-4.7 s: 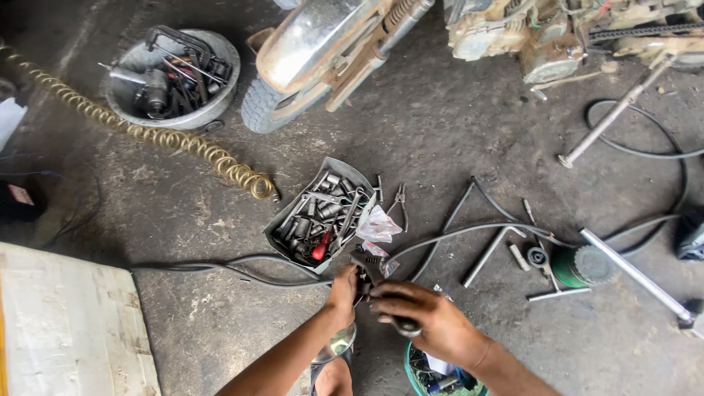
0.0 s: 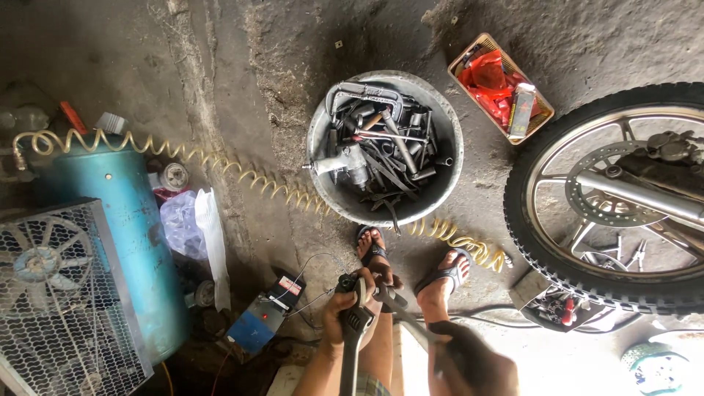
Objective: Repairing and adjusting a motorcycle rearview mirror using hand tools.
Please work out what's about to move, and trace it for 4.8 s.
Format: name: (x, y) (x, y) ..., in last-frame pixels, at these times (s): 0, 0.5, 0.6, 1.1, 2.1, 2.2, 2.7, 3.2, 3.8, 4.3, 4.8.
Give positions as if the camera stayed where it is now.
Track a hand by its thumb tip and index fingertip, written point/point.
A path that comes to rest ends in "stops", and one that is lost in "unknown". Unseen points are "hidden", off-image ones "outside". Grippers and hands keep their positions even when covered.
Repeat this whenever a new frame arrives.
black rearview mirror with stem and bracket: (385, 299) (409, 348) (410, 345) (417, 341) (416, 340) (425, 341) (422, 344) (425, 342) (420, 338) (423, 348) (419, 336)
adjustable wrench: (351, 346) (347, 367) (347, 367) (357, 362) (362, 359) (362, 359) (362, 360) (364, 358) (373, 369) (379, 379) (388, 378)
combination spanner: (416, 324) (474, 299) (422, 308) (434, 308) (415, 306) (416, 293) (415, 295) (470, 355) (454, 365) (465, 356) (467, 379)
left hand: (351, 296)/(369, 284) (349, 315)/(370, 321) (350, 313)/(371, 320) (361, 307)/(385, 293) (369, 304)/(388, 296) (369, 303)/(387, 298) (369, 306)/(387, 310) (364, 305)/(389, 291) (371, 313)/(395, 293) (375, 325)/(395, 316) (391, 334)/(405, 330)
right hand: (447, 337)/(445, 330) (466, 277)/(452, 284) (424, 309)/(412, 304) (421, 319)/(401, 308) (404, 311)/(403, 290) (411, 302)/(407, 287) (413, 304)/(402, 296) (490, 347)/(461, 341) (474, 373)/(448, 356) (470, 331)/(431, 324) (441, 325)/(413, 318)

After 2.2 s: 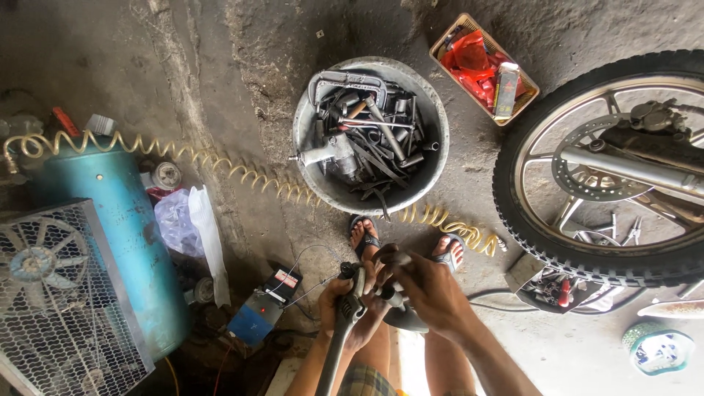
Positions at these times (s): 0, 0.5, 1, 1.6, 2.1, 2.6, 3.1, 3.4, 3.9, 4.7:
black rearview mirror with stem and bracket: (403, 316) (400, 318) (401, 316) (395, 312) (399, 322) (399, 312) (410, 300) (410, 300) (410, 340) (429, 391)
adjustable wrench: (340, 335) (340, 337) (341, 334) (348, 344) (358, 355) (370, 355) (380, 312) (379, 308) (333, 351) (339, 291)
combination spanner: (396, 271) (396, 273) (445, 326) (428, 336) (439, 327) (445, 351) (446, 359) (452, 349) (473, 313) (395, 300)
left hand: (347, 281)/(365, 276) (346, 283)/(365, 287) (341, 282)/(365, 267) (347, 289)/(371, 269) (354, 302)/(374, 293) (372, 312)/(387, 308) (390, 299)/(390, 293) (385, 293)/(386, 292) (386, 310)/(381, 303) (392, 349)/(392, 314)
right hand: (390, 279)/(388, 265) (393, 282)/(385, 275) (463, 316)/(438, 313) (445, 342)/(424, 329) (443, 301)/(408, 298) (417, 298)/(392, 295) (428, 297)/(413, 299) (430, 292)/(415, 302) (433, 288)/(414, 311) (382, 308)/(376, 331)

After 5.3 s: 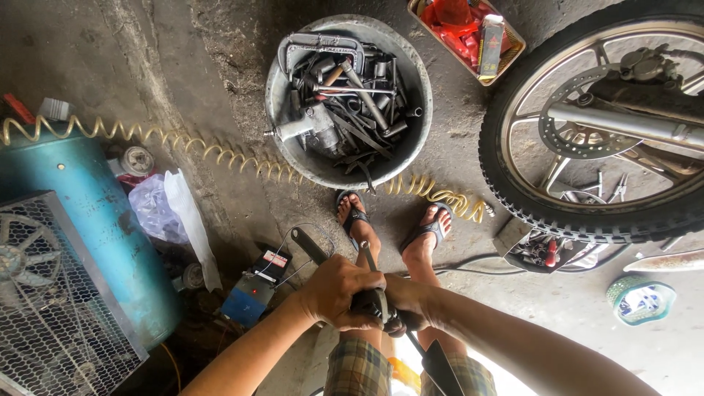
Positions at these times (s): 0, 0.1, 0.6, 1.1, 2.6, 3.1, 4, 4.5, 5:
black rearview mirror with stem and bracket: (431, 358) (431, 357) (438, 353) (445, 354) (462, 268) (420, 247) (389, 226) (391, 224) (399, 226)
adjustable wrench: (328, 264) (327, 264) (332, 265) (333, 257) (387, 317) (372, 272) (332, 293) (335, 304) (341, 305)
combination spanner: (375, 277) (377, 277) (378, 270) (368, 266) (443, 253) (438, 322) (407, 344) (400, 337) (396, 343)
left hand: (382, 330)/(375, 289) (384, 327)/(377, 289) (384, 318)/(378, 284) (389, 331)/(381, 293) (369, 254)/(389, 284) (374, 258)/(381, 263) (331, 298)/(337, 273) (335, 321)/(338, 284) (343, 322)/(345, 287)
right hand: (360, 282)/(367, 312) (363, 280)/(369, 309) (368, 281)/(372, 304) (372, 299)/(378, 317) (429, 235)/(420, 231) (405, 269)/(399, 249) (391, 319)/(377, 284) (385, 289)/(369, 279) (379, 296)/(376, 306)

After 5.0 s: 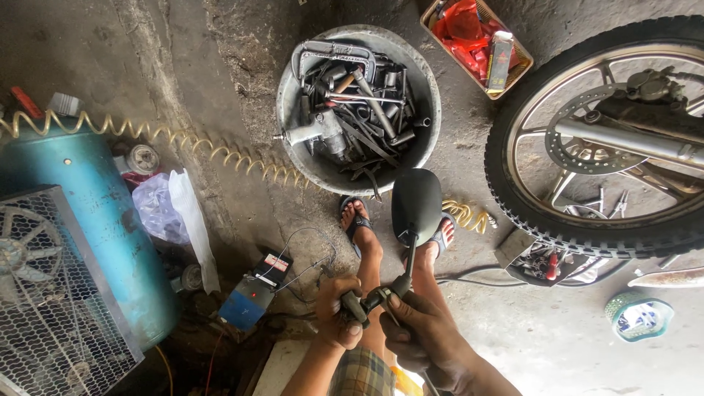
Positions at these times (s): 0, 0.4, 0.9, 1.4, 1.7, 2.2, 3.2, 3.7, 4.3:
adjustable wrench: (353, 306) (350, 301) (350, 300) (347, 299) (345, 300) (348, 298) (346, 292) (342, 292) (349, 301)
combination spanner: (409, 345) (413, 344) (410, 341) (407, 340) (404, 338) (392, 322) (406, 318) (404, 314) (400, 324)
left hand: (356, 323)/(356, 288) (353, 317)/(356, 282) (355, 316)/(355, 281) (351, 314)/(352, 280) (350, 316)/(350, 280) (350, 310)/(355, 279) (340, 298)/(353, 276) (336, 295)/(352, 280) (343, 306)/(357, 287)
right hand: (393, 297)/(389, 307) (396, 296)/(394, 305) (397, 295)/(393, 305) (398, 295)/(392, 304) (397, 291)/(386, 297) (395, 290)/(386, 301) (382, 286)/(386, 278) (379, 291)/(382, 273) (388, 285)/(389, 286)

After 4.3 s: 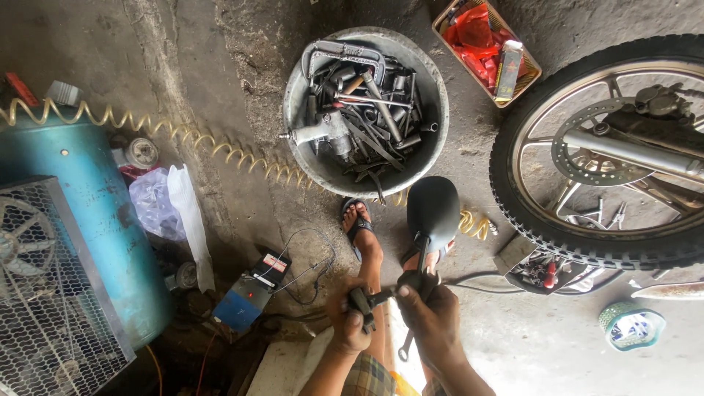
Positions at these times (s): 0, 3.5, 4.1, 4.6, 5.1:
black rearview mirror with stem and bracket: (427, 234) hidden hidden outside outside
adjustable wrench: (361, 305) hidden hidden outside outside
combination spanner: (411, 330) (306, 131) (210, 15) outside outside
locking pliers: hidden (303, 118) outside outside outside
right hand: (400, 290)/(400, 291) (299, 96)/(309, 113) outside outside (431, 15)/(434, 19)

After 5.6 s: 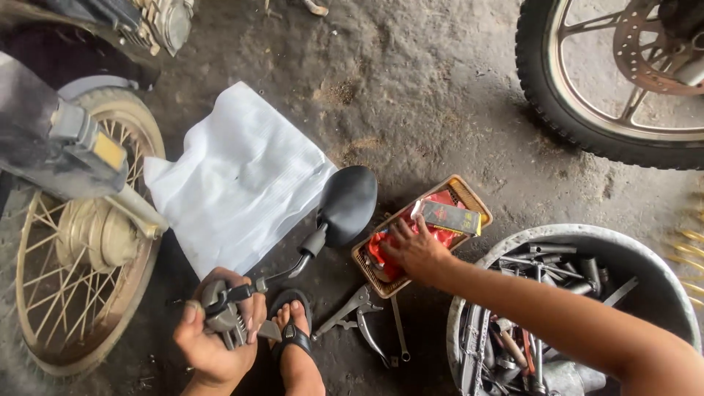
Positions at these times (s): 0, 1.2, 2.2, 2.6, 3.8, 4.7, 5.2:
black rearview mirror with stem and bracket: (324, 231) (337, 245) (351, 244) (341, 244) (351, 233) (307, 229) (291, 240)
adjustable wrench: (240, 322) (255, 322) (274, 316) (264, 318) (272, 302) (243, 314) (237, 322)
red plastic bag: (405, 242) (418, 233) (424, 220) (421, 233) (415, 233) (406, 249) (406, 249)
small grey and yellow box: (448, 218) (448, 218) (448, 218) (448, 218) (416, 253) (429, 231) (429, 231)
left hand: (186, 302)/(240, 294) (231, 296)/(266, 289) (250, 290)/(285, 286) (239, 293)/(274, 292) (246, 277)/(280, 274) (208, 298)/(249, 285) (203, 309)/(242, 291)
right hand: (401, 265)/(376, 241) (452, 237)/(443, 194) (405, 251)/(410, 238) (399, 272)/(372, 243) (396, 283)/(376, 262) (381, 331)/(389, 323) (360, 339)/(368, 323)

